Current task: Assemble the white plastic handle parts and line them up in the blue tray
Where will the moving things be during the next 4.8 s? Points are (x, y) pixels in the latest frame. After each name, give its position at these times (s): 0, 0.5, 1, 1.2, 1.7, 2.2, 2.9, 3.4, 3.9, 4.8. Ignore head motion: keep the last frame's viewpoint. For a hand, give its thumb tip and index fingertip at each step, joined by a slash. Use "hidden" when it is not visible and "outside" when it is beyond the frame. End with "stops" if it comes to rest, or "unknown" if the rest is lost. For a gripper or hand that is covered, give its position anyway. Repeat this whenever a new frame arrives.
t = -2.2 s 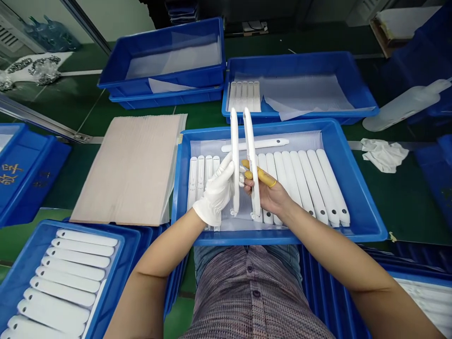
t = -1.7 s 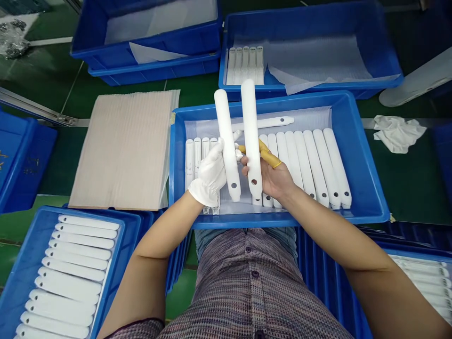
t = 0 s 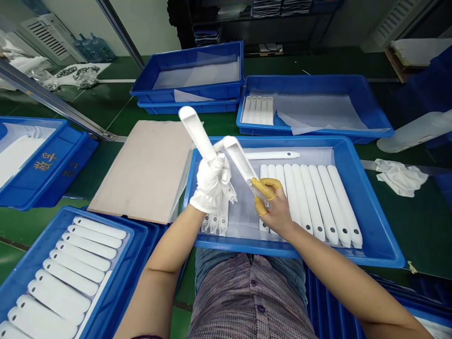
white plastic handle: (206, 151) (177, 149) (223, 200) (237, 214) stops
white plastic handle: hidden (185, 185) (247, 198) (244, 201) (248, 224) stops
white plastic handle: (264, 174) (264, 174) (264, 174) (264, 174) (264, 174) (252, 178) (236, 182) (229, 181) (240, 189) (242, 166)
white plastic handle: (273, 172) (273, 172) (273, 172) (273, 172) (273, 172) (271, 204) (243, 168) (237, 173) (252, 185) (257, 165)
left hand: (225, 154)/(232, 153) (210, 142)/(214, 157) (247, 186)/(235, 168) (242, 186)/(232, 170) (243, 208)/(244, 178) unknown
right hand: (258, 198)/(251, 181) (251, 206)/(239, 191) (250, 202)/(246, 185) (244, 208)/(242, 190) (260, 165)/(259, 165) (263, 166)/(253, 156) (255, 185)/(252, 184) (244, 216)/(237, 203) (253, 223)/(242, 207) (247, 205)/(246, 186)

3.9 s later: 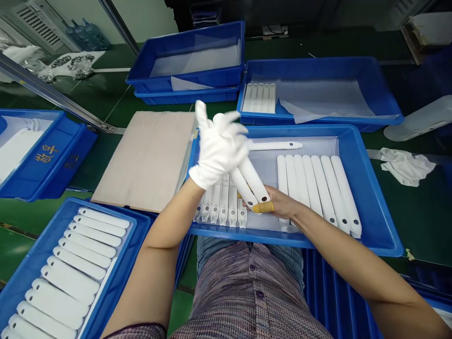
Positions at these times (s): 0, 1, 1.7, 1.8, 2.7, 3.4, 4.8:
white plastic handle: (238, 177) (241, 155) (248, 165) (248, 165) (244, 168) (240, 165) (239, 195)
white plastic handle: (251, 173) (256, 154) (266, 165) (265, 165) (259, 165) (260, 159) (250, 190)
blue plastic tray: (290, 188) (290, 188) (290, 188) (290, 188) (290, 188) (290, 188) (264, 185)
right hand: (252, 212)/(241, 196) (246, 194)/(246, 176) (268, 167)/(257, 164) (267, 167)/(258, 164) (260, 180)/(260, 161) (258, 185)/(259, 170) (351, 197)/(348, 189)

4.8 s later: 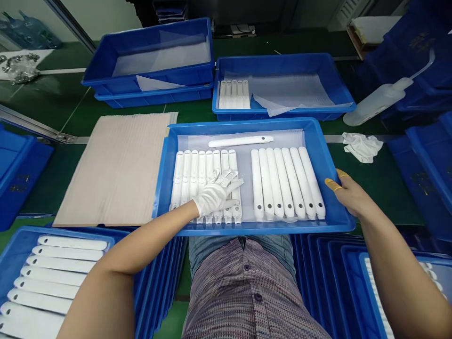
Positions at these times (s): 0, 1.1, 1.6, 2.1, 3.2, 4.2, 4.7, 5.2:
white plastic handle: (257, 185) (241, 179) (214, 159) (236, 175) (222, 152) (236, 160) (235, 159) (228, 153)
white plastic handle: (266, 184) (254, 180) (232, 148) (251, 172) (241, 140) (255, 159) (250, 158) (246, 147)
blue plastic tray: (249, 179) (238, 177) stops
left hand: (237, 202)/(241, 181) (257, 169)/(256, 159) (216, 130)/(222, 121) unknown
right hand: (324, 178)/(321, 172) (247, 139)/(233, 136) (244, 202)/(231, 192) (254, 204)/(238, 189) (242, 181)/(242, 157) (252, 159)/(252, 154) (247, 167)/(245, 151) (246, 175)/(243, 159)

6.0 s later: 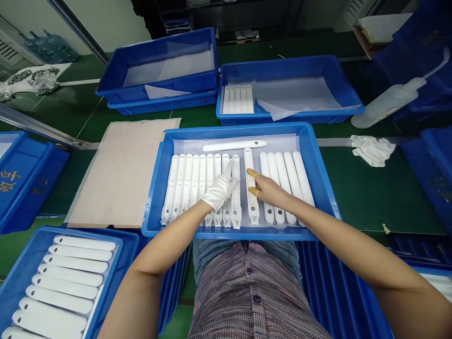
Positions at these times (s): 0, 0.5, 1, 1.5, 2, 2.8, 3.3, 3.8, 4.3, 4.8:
white plastic handle: (236, 190) (235, 214) stops
white plastic handle: (251, 186) (245, 209) stops
white plastic handle: (268, 209) (268, 209) (266, 187) (237, 167) (203, 148) (212, 159) (239, 152) (237, 158) (239, 168) (238, 161)
white plastic handle: (275, 174) (275, 174) (277, 187) (254, 160) (218, 138) (228, 151) (251, 148) (258, 162) (258, 163) (256, 158)
left hand: (240, 177)/(232, 161) (247, 183)/(243, 166) (259, 186)/(254, 164) (253, 153)/(259, 147) (257, 173)/(254, 164) (220, 142)/(231, 134) (257, 175)/(256, 174) (235, 160)/(243, 170) (238, 162)/(249, 161) (237, 161)/(245, 162)
right hand: (251, 187)/(248, 168) (255, 165)/(250, 161) (264, 144)/(261, 150) (256, 181)/(253, 164) (236, 195)/(234, 183) (242, 196)/(238, 188) (245, 176)/(243, 162) (259, 163)/(252, 158) (257, 161)/(255, 160) (257, 164)/(254, 156)

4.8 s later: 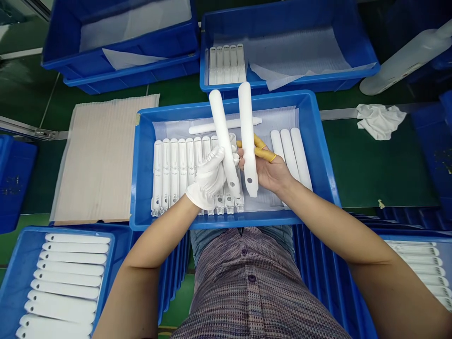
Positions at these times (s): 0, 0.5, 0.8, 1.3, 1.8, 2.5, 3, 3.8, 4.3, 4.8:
white plastic handle: (225, 144) (218, 143) (216, 148) (231, 169) (247, 181) (249, 196) stops
white plastic handle: hidden hidden hidden hidden (268, 187) (268, 202) stops
white plastic handle: (278, 148) (278, 148) (278, 148) (278, 148) (278, 148) (292, 173) (283, 175) (246, 183) (225, 133) (229, 120)
white plastic handle: (290, 158) (290, 158) (290, 158) (290, 158) (290, 158) (302, 179) (327, 169) (252, 169) (234, 127) (254, 134)
left hand: (226, 144)/(235, 145) (230, 153)/(230, 170) (228, 157)/(234, 173) (238, 156)/(235, 139) (256, 164)/(246, 150) (254, 184)/(254, 159) unknown
right hand: (249, 147)/(245, 136) (238, 165)/(239, 142) (242, 166)/(240, 145) (252, 159)/(250, 132) (254, 175)/(248, 162) (275, 121)/(276, 127) (283, 128)/(274, 118) (250, 200)/(237, 181) (246, 192)/(234, 176) (252, 157)/(254, 126)

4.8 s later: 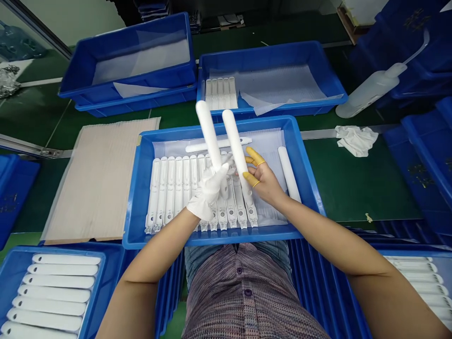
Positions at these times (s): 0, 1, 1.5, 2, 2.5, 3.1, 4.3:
white plastic handle: (213, 149) (225, 171) (223, 163) (220, 169) (219, 168) (223, 184) (230, 183)
white plastic handle: (238, 156) (245, 167) (246, 162) (241, 164) (241, 162) (258, 189) (254, 172)
left hand: (230, 164)/(233, 161) (222, 161)/(235, 156) (223, 163)/(233, 162) (230, 168)/(232, 174) (229, 176)/(234, 190) (238, 179)/(240, 176) unknown
right hand: (240, 174)/(242, 147) (245, 164)/(244, 159) (248, 165)/(246, 157) (238, 185)/(236, 159) (240, 186)/(236, 168) (258, 185)/(252, 174) (236, 201)/(232, 169)

